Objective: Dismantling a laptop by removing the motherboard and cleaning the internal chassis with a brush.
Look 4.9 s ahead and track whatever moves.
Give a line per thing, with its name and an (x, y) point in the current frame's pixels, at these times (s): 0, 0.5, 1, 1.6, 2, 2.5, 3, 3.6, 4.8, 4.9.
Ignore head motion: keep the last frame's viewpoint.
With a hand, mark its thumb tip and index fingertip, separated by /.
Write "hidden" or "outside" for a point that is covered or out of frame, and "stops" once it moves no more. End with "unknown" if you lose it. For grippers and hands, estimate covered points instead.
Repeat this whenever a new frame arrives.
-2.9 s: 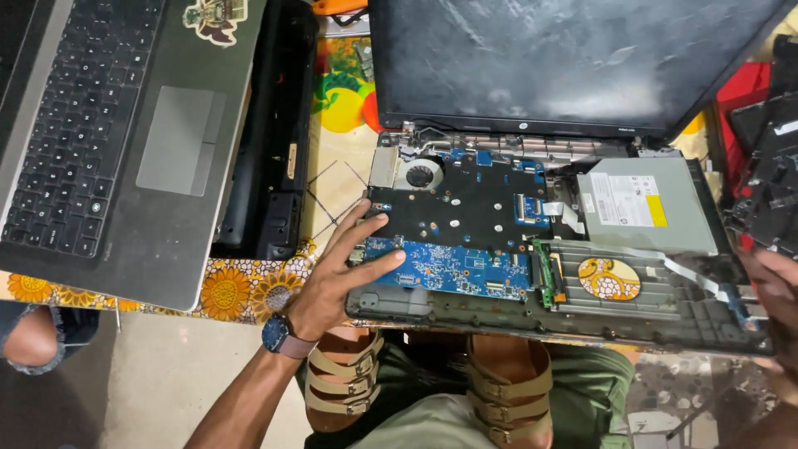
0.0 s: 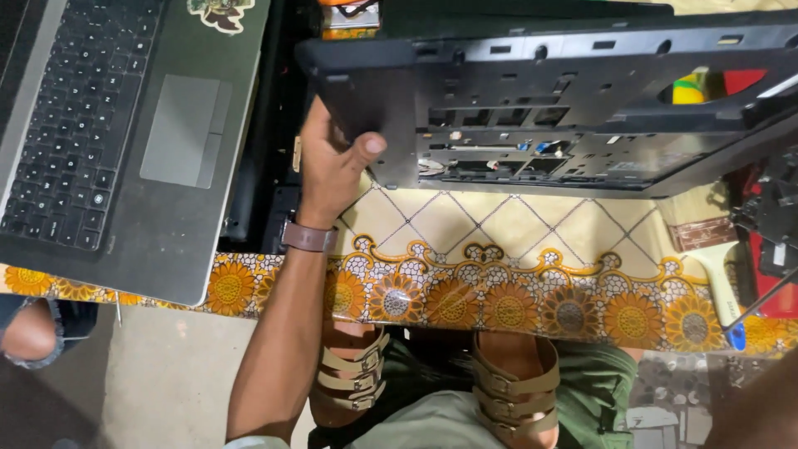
opened black laptop chassis with screen: (561, 112) (550, 103) (519, 111) (502, 122) (500, 124) (495, 127) (491, 126) (490, 127) (504, 123) (504, 121)
left hand: (394, 135)/(372, 92) (393, 138)/(381, 110) (392, 133)/(379, 124) (402, 132)/(389, 105) (402, 133)/(388, 111) (403, 135)/(387, 111) (404, 137)/(387, 107) (400, 142)/(392, 108) (398, 136)/(381, 142) (394, 136)/(385, 133)

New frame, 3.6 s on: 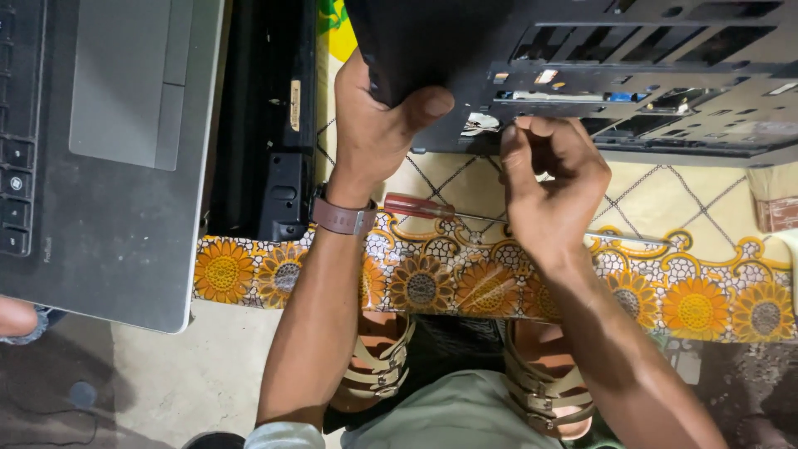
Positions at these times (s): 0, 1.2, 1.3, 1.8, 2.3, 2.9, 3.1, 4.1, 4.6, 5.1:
opened black laptop chassis with screen: (586, 72) (602, 66) (604, 62) (605, 59) (607, 65) (593, 68) (593, 72) (605, 76) (634, 81) (641, 155)
blue and black motherboard with fan: hidden hidden hidden hidden hidden hidden hidden hidden (467, 1) (566, 80)
left hand: (451, 94)/(434, 39) (446, 83)/(415, 90) (442, 84)/(421, 77) (437, 86)/(422, 58) (442, 98)/(438, 68) (344, 56)/(402, 30) (360, 66)/(400, 62) (376, 78)/(384, 99) (381, 71)/(375, 104) (398, 95)/(437, 88)
right hand: (510, 132)/(514, 123) (652, 213)/(654, 200) (661, 233)/(661, 219) (648, 233)/(659, 215) (513, 164)/(519, 141) (478, 137)/(501, 129) (474, 136)/(493, 139) (542, 172)/(533, 160) (779, 119)/outside (754, 271)/outside

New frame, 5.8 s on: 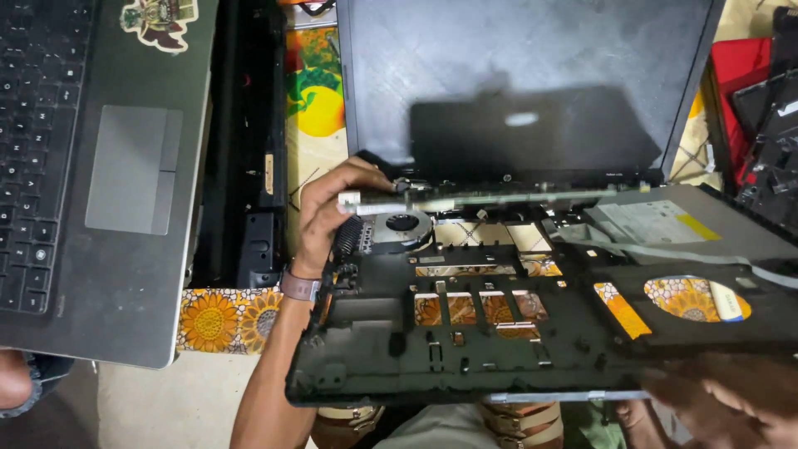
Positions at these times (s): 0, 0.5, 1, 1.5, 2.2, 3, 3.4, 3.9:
opened black laptop chassis with screen: (542, 224) (548, 204) (546, 199) (542, 201) (556, 204) (554, 207) (556, 197) (541, 189)
blue and black motherboard with fan: (480, 198) (471, 229) (450, 266) (447, 279) (447, 271) (443, 272) (445, 261) (438, 253)
left hand: (346, 203)/(387, 183) (346, 228)/(399, 207) (365, 243)/(401, 236) (381, 259)/(396, 251) (384, 235)/(395, 236) outside/(311, 25) outside/(298, 60) (303, 31)/(298, 18)

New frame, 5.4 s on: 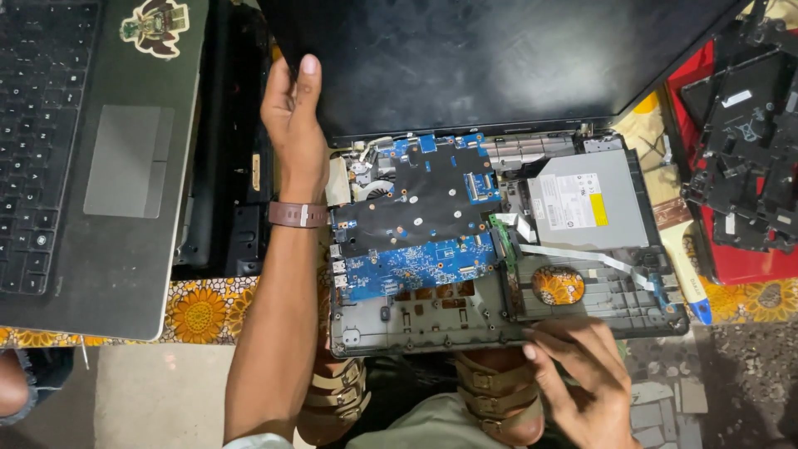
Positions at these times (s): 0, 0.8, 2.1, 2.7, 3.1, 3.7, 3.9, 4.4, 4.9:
blue and black motherboard with fan: (415, 220) (416, 217) (423, 210) (441, 216) (436, 224) (432, 240) (431, 243) (430, 242) (429, 249)
left hand: (310, 64)/(315, 78) (335, 126)/(323, 101) (331, 161)/(356, 157) (380, 187)/(391, 211) (392, 201)/(386, 222) (402, 220)/(384, 230) (397, 217)/(387, 225) (347, 233)/(325, 200) (348, 221)/(345, 206)
right hand: (529, 353)/(526, 337) (519, 277)/(443, 237) (485, 273)/(468, 246) (507, 305)/(476, 261) (505, 284)/(495, 250) (511, 250)/(489, 237) (504, 259)/(490, 238) (500, 259)/(494, 229) (494, 257)/(501, 224)

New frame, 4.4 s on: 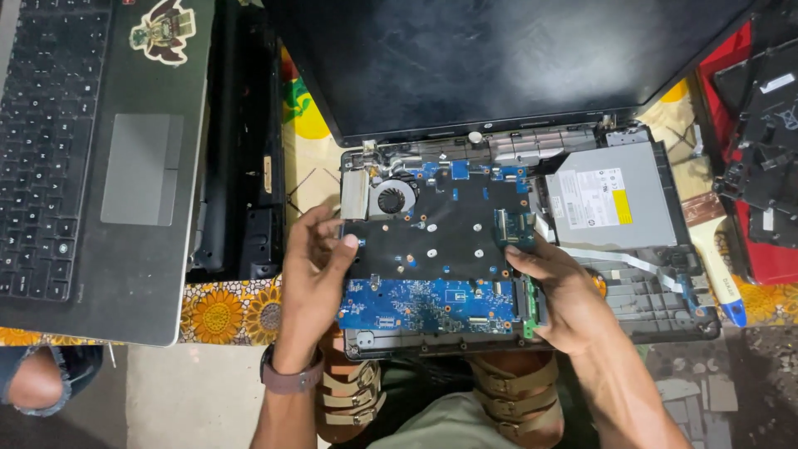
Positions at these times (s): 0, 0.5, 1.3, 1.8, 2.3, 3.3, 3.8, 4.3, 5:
left hand: (353, 239)/(331, 204) (356, 225)/(353, 210) (379, 185)/(377, 177) (377, 162)/(377, 168) (376, 175)/(375, 171) (376, 151)/(394, 138) (378, 166)/(395, 160) (416, 166)/(417, 175) (419, 155)/(418, 170)
right hand: (511, 262)/(506, 229) (506, 261)/(513, 224) (511, 256)/(523, 226) (509, 260)/(524, 228) (509, 267)/(522, 233) stops

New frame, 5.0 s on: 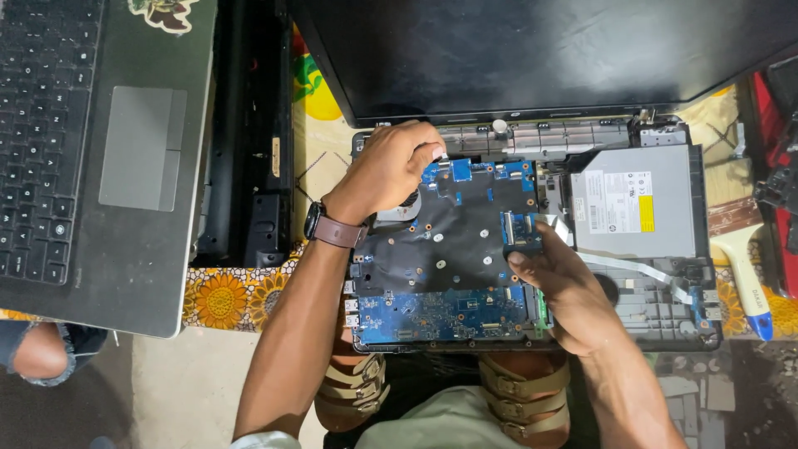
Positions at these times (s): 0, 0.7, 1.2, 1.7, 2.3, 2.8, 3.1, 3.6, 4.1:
blue and black motherboard with fan: (448, 249) (447, 249) (446, 250) (448, 250) (446, 249) (451, 250) (459, 246) (456, 236) (456, 222)
left hand: (439, 142)/(436, 158) (407, 133)/(417, 135) (397, 158)/(399, 168) (393, 158)/(401, 163) (387, 164)/(405, 158) (330, 191)/(364, 162) (344, 225)/(365, 190) (399, 251)/(394, 216) (384, 220)/(381, 200)
right hand: (518, 260)/(536, 226) (520, 261)/(536, 224) (523, 262)/(536, 225) (523, 263)/(535, 225) (528, 263)/(538, 228) (530, 252)/(540, 213) (545, 253)/(547, 216) (592, 221)/(548, 223) (654, 288)/(633, 249)

